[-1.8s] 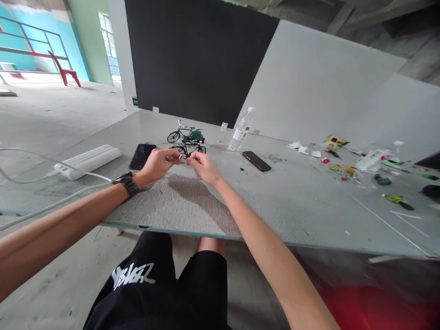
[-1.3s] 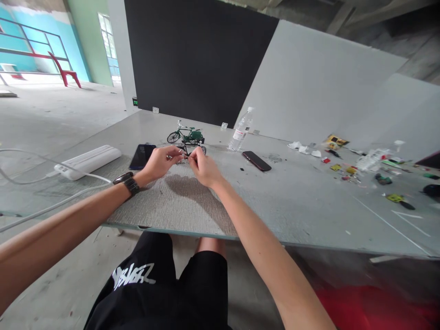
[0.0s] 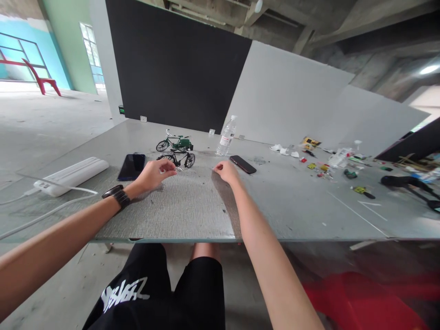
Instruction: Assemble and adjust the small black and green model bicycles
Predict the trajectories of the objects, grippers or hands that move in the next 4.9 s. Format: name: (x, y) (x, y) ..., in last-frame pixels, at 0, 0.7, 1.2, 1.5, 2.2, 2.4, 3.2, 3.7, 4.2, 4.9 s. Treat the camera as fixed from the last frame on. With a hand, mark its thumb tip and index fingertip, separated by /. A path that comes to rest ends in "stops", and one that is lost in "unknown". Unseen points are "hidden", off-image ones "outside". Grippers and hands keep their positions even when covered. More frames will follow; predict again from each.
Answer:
left hand: (177, 172)/(174, 171) (177, 169)/(175, 169) (176, 171)/(175, 172) (175, 168)/(173, 168) (175, 168)/(173, 168) (175, 167)/(174, 165) (174, 165)/(174, 164) (173, 164)/(172, 162) (172, 165)/(172, 164) (175, 169)/(174, 171)
right hand: (214, 170)/(216, 172) (176, 168)/(177, 167) (182, 163)/(182, 164) (181, 163)/(182, 163) (180, 165)/(181, 168) (179, 165)/(181, 168) (179, 163)/(180, 165) (178, 165)/(180, 162) (179, 166)/(179, 163) (216, 158)/(215, 159)

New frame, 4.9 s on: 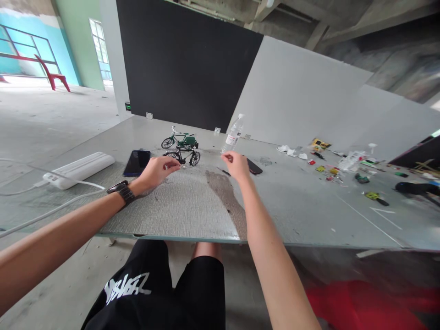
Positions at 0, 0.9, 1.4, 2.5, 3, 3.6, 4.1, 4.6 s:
tiny black plastic part: hidden (235, 172) (192, 164) (188, 168) stops
right hand: (222, 157)/(221, 158) (234, 162)/(233, 162) (191, 163)/(191, 165) (188, 166)/(190, 164) (187, 165)/(188, 164) (190, 162)/(190, 162) (192, 159)/(190, 160) (189, 162)/(188, 163)

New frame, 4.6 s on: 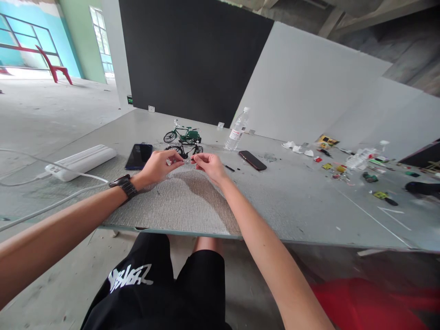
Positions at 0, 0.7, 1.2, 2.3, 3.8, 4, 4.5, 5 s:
right hand: (192, 156)/(191, 158) (190, 157)/(191, 158) (184, 164)/(188, 160) (231, 153)/(231, 155) (183, 169)/(185, 165) (184, 167)/(184, 166) (184, 166)/(186, 164) (184, 163)/(187, 162)

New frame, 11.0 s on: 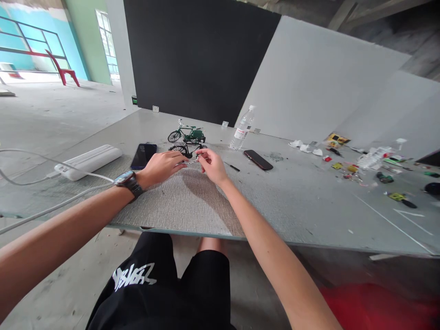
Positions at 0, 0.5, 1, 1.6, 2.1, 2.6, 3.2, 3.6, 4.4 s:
left hand: (186, 165)/(188, 161) (185, 161)/(185, 159) (185, 159)/(180, 161) (187, 162)/(182, 161) (186, 162)/(179, 165) (186, 161)/(180, 166) (186, 161)/(181, 165) stops

